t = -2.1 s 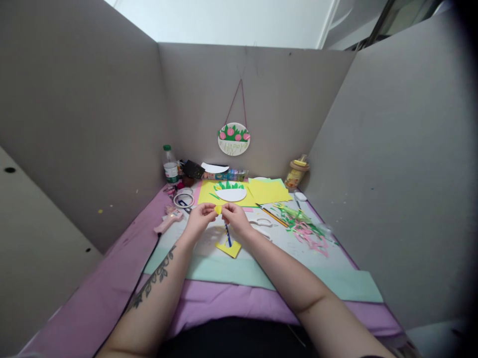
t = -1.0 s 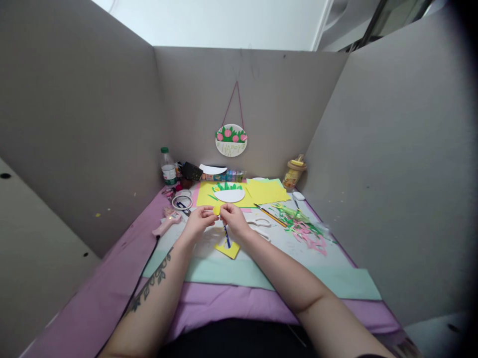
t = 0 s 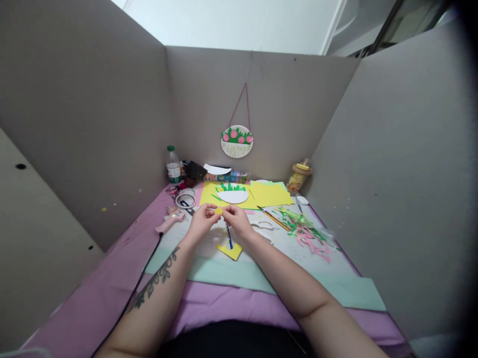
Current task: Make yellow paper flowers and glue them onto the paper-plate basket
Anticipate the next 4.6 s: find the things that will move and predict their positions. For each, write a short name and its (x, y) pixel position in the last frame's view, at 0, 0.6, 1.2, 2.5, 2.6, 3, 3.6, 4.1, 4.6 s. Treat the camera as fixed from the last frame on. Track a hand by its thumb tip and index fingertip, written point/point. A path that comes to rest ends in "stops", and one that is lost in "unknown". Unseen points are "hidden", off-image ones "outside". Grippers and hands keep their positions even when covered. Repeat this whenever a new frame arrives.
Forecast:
right hand: (222, 212)/(223, 214) (225, 212)/(226, 215) (225, 212)/(226, 214) (224, 213)/(226, 215) (224, 213)/(226, 216) (224, 213)/(225, 216) (224, 212)/(225, 218) (224, 215)/(227, 217) (238, 209)/(238, 211)

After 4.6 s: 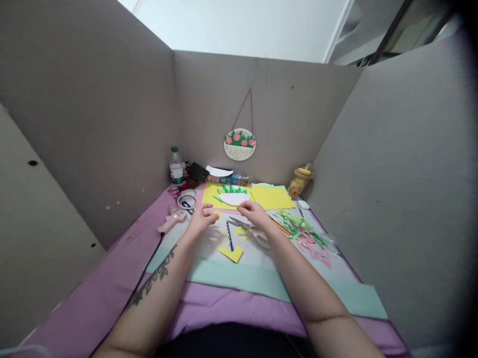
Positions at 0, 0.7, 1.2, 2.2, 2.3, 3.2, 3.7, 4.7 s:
white-handled scissors: (249, 229) (252, 229) (247, 215) (220, 227) (220, 227) (223, 228) (227, 227) (254, 221)
left hand: (219, 216)/(213, 207) (215, 209)/(207, 204) (214, 204)/(204, 203) (211, 207)/(201, 209) (211, 207)/(201, 210) (211, 206)/(200, 210) (213, 208)/(200, 210) (221, 219)/(213, 215)
right hand: (240, 212)/(239, 213) (265, 238)/(262, 233) (248, 232)/(247, 227) (221, 244)/(224, 242) (221, 244)/(224, 243) (225, 245)/(230, 243) (236, 245)/(237, 242) (255, 220)/(254, 219)

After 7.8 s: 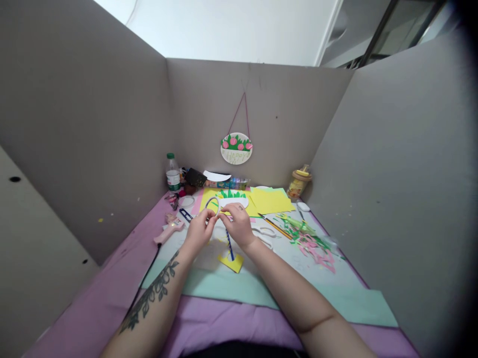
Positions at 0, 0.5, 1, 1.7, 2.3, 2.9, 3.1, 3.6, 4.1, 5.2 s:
small yellow paper flower cutout: (207, 242) (207, 242) (207, 242) (207, 244) (213, 226) (212, 229) (213, 229) (213, 228) (210, 234) (215, 221)
white tape roll: (212, 208) (216, 210) (188, 205) stops
left hand: (217, 217)/(216, 219) (212, 213)/(215, 216) (200, 219)/(201, 215) (207, 239)/(209, 238) (213, 222)/(209, 218) (213, 225)/(209, 220) (213, 225)/(209, 221) (214, 227)/(211, 220) (211, 230)/(210, 226) (215, 221)/(213, 216)
right hand: (221, 213)/(220, 213) (221, 215)/(219, 218) (222, 217)/(220, 219) (222, 217)/(220, 220) (214, 225)/(217, 218) (215, 230)/(216, 221) (218, 228)/(218, 222) (216, 226)/(219, 222) (219, 222)/(221, 214) (220, 219)/(220, 219)

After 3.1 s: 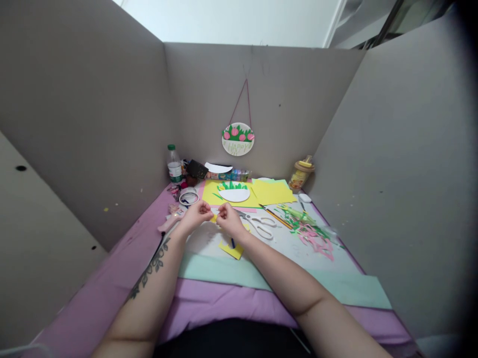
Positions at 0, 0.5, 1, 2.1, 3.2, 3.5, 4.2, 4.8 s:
small yellow paper flower cutout: (214, 218) (214, 217) (211, 222) (216, 210) (218, 210) (216, 208) (220, 213) (219, 211)

